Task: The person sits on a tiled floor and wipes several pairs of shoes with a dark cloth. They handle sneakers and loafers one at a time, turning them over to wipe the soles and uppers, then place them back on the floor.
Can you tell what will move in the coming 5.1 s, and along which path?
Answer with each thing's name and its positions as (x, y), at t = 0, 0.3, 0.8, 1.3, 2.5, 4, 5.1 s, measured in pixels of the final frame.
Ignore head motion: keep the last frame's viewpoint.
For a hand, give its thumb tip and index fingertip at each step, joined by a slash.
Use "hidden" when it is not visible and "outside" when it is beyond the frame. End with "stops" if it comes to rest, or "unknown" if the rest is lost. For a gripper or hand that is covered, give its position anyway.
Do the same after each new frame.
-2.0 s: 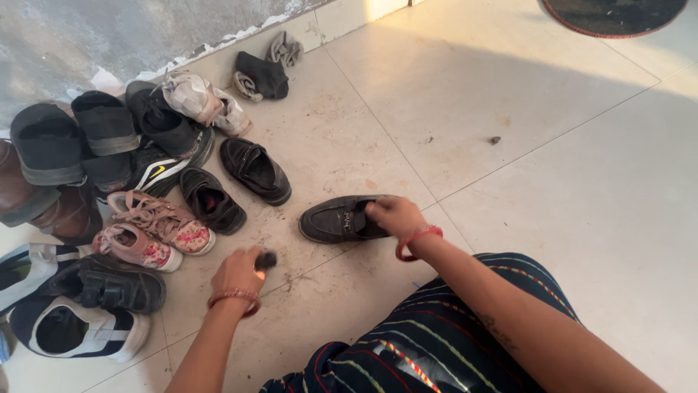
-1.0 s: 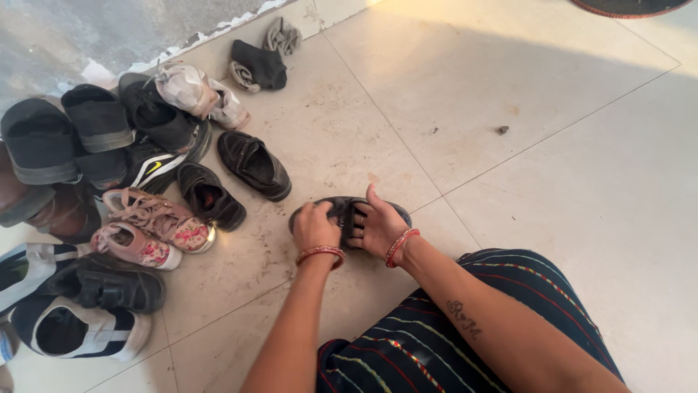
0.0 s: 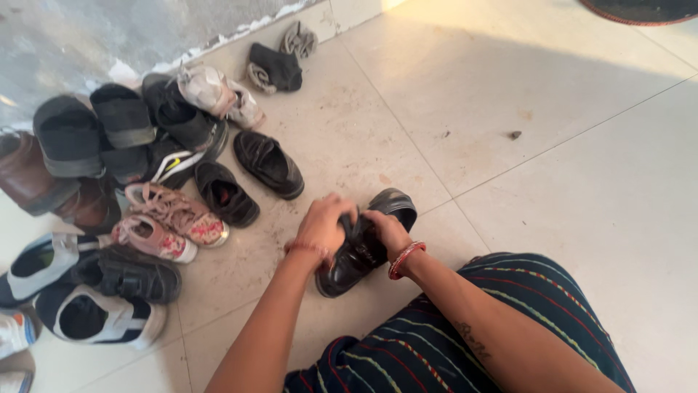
black leather loafer: (365, 242) (368, 240) (363, 217) (362, 229) (356, 227) (353, 226) (360, 218)
dark wiping cloth: (349, 223) (330, 258) (328, 244) (319, 208) (323, 252) (355, 215) (338, 196)
left hand: (339, 222)/(353, 219) (318, 271)/(336, 266) (324, 254)/(336, 252) (315, 207)/(324, 197) (321, 239)/(318, 228) (353, 217)/(352, 204) (330, 207)/(338, 193)
right hand: (368, 210)/(370, 225) (377, 197)/(376, 217) (386, 179)/(375, 191) (343, 246)/(360, 240) (371, 254)/(350, 265) (378, 220)/(377, 210) (352, 251)/(352, 211)

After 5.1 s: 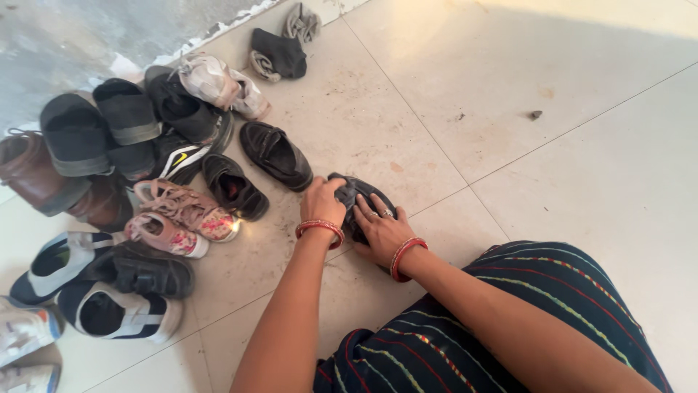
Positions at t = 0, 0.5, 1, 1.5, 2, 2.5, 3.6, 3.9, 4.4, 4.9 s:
black leather loafer: (368, 214) (369, 226) (355, 219) (355, 218) (357, 235) (355, 232) (359, 242) (358, 243) (354, 244) (351, 236)
dark wiping cloth: (342, 192) (373, 236) (261, 267) stops
left hand: (336, 203)/(344, 188) (361, 239)/(363, 222) (364, 231)/(349, 217) (355, 220)/(360, 211) (383, 230)/(371, 224) (375, 213)/(372, 215) (381, 217)/(384, 217) (384, 217)/(384, 217) (383, 222)/(372, 218) (370, 225)/(369, 206)
right hand: (360, 248)/(358, 207) (386, 236)/(407, 226) (389, 214)/(395, 188) (386, 205)/(400, 192) (388, 201)/(397, 190) stops

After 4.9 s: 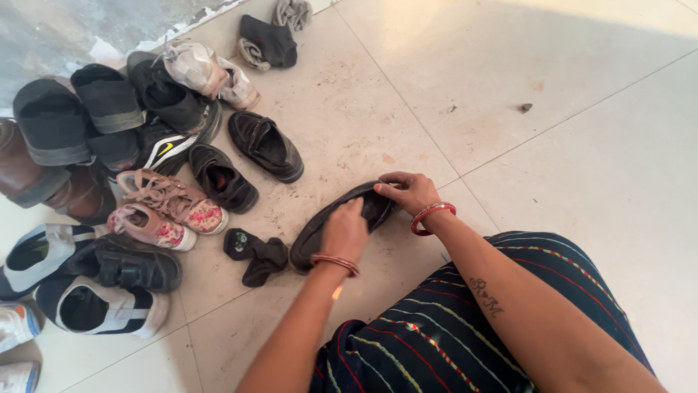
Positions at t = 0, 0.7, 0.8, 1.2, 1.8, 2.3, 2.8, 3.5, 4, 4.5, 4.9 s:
black leather loafer: (342, 226) (341, 233) (342, 231) (354, 230) (352, 232) (318, 222) (347, 187) (264, 161) (232, 150) stops
left hand: (361, 215)/(361, 197) (380, 228)/(363, 200) (389, 239)/(379, 200) (375, 182)/(369, 174) (287, 243)/(288, 231) (208, 221)/(204, 206) (220, 228)/(214, 208) (259, 206)/(278, 206) (226, 182)/(237, 193) (189, 261)/(199, 254) (109, 334)/(112, 325)
right hand: (376, 188)/(383, 181) (380, 188)/(386, 183) (380, 188)/(386, 184) (391, 167)/(394, 160) (331, 229)/(359, 219) (319, 199)/(332, 208) (355, 183)/(346, 182) (309, 129)/(292, 153) (273, 153)/(265, 162) (186, 228)/(188, 229) (117, 305)/(122, 299)

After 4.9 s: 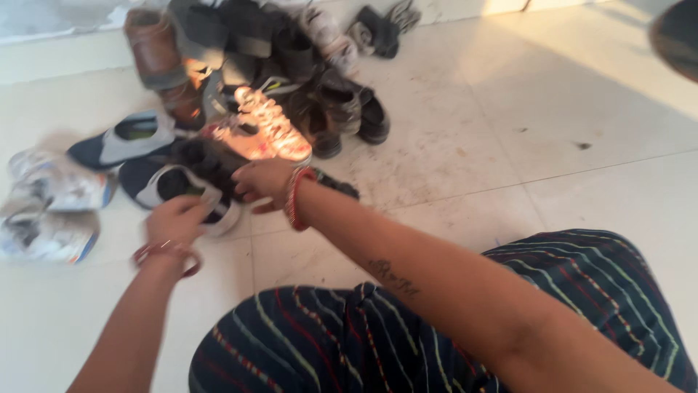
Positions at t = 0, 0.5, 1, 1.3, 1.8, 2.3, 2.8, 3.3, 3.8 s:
white lace-up sneaker with blue accents: (46, 236) (49, 208) (53, 180) (189, 108) (391, 127) (457, 170) (455, 178) stops
left hand: (202, 209)/(202, 204) (110, 261)/(99, 259) (78, 247)/(64, 238) (229, 169)/(222, 152) (404, 174)/(406, 158) (458, 200)/(467, 186) (451, 174)/(443, 173) (459, 195)/(458, 192) (437, 173)/(434, 152)
right hand: (235, 178)/(233, 178) (196, 185)/(198, 185) (194, 184)/(193, 183) (265, 142)/(269, 142) (400, 135)/(401, 150) (467, 186)/(463, 184) (466, 183)/(467, 168) (464, 182)/(467, 169) (472, 188)/(466, 168)

